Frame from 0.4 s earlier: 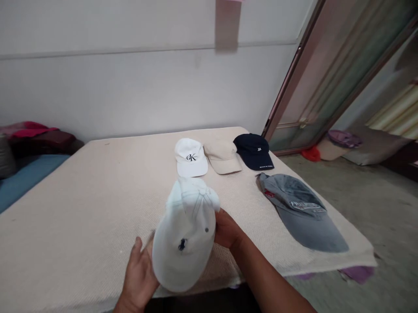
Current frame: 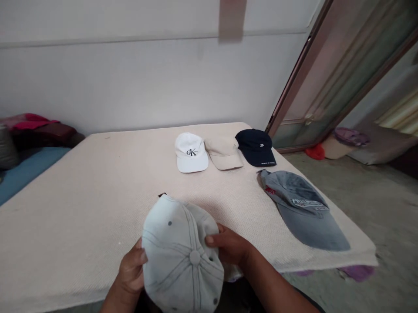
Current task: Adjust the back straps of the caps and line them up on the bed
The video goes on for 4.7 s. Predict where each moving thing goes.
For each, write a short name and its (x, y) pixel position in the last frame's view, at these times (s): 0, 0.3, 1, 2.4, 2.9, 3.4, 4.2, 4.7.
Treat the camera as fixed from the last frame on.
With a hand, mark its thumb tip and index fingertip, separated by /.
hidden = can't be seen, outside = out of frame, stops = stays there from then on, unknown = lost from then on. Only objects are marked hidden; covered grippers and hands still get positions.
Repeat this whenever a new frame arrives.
light blue baseball cap: (182, 256) (185, 268) (193, 279) (189, 296) (189, 297) (189, 299) (189, 304) (189, 304)
left hand: (148, 241)/(151, 227) (141, 243)/(148, 237) (179, 259)/(186, 239) (181, 247)/(182, 244) (183, 246)/(183, 248) (185, 250)/(186, 250) (189, 256)/(190, 257) (189, 255)/(191, 257)
right hand: (208, 243)/(194, 233) (231, 232)/(209, 230) (213, 222)/(210, 227) (196, 241)/(197, 245) (199, 248)/(199, 251) (196, 252)/(205, 257) (196, 254)/(199, 257) (196, 253)/(198, 256)

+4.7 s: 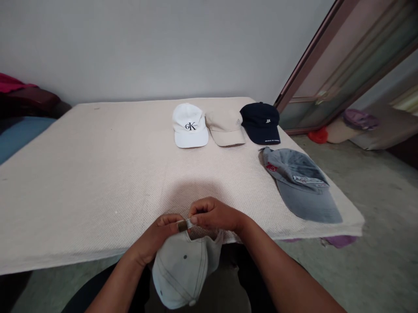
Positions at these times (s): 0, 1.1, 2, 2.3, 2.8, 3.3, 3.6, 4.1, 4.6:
left hand: (185, 223)/(186, 225) (182, 214)/(185, 217) (185, 215)/(186, 216) (184, 214)/(186, 215) (185, 215)/(185, 216) (187, 216)/(185, 220) (187, 217)/(185, 223) (188, 219)/(191, 222) (182, 214)/(185, 220)
right hand: (192, 222)/(194, 224) (186, 208)/(191, 212) (189, 211)/(195, 214) (190, 208)/(194, 211) (189, 213)/(193, 214) (190, 218)/(193, 218) (192, 220)/(194, 221) (192, 221)/(186, 217) (195, 209)/(187, 213)

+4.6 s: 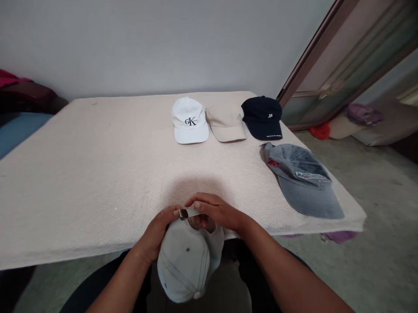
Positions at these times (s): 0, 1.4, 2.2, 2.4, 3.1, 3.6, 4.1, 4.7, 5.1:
light blue baseball cap: (187, 256) (189, 261) (191, 262) (190, 262) (194, 256) (186, 230) (229, 192) (229, 176) (231, 175)
left hand: (182, 211)/(185, 216) (175, 207)/(188, 220) (177, 228)/(187, 220) (183, 224)/(185, 218) (190, 220)/(192, 220) (160, 182)/(165, 181) (210, 174)/(214, 171) (212, 162)/(213, 158) (191, 183)/(190, 178)
right hand: (195, 205)/(187, 209) (190, 218)/(196, 221) (193, 216)/(193, 221) (192, 216)/(194, 221) (192, 218)/(199, 220) (218, 204)/(215, 203) (256, 148)/(252, 153) (252, 166)/(249, 161) (258, 179)/(253, 172)

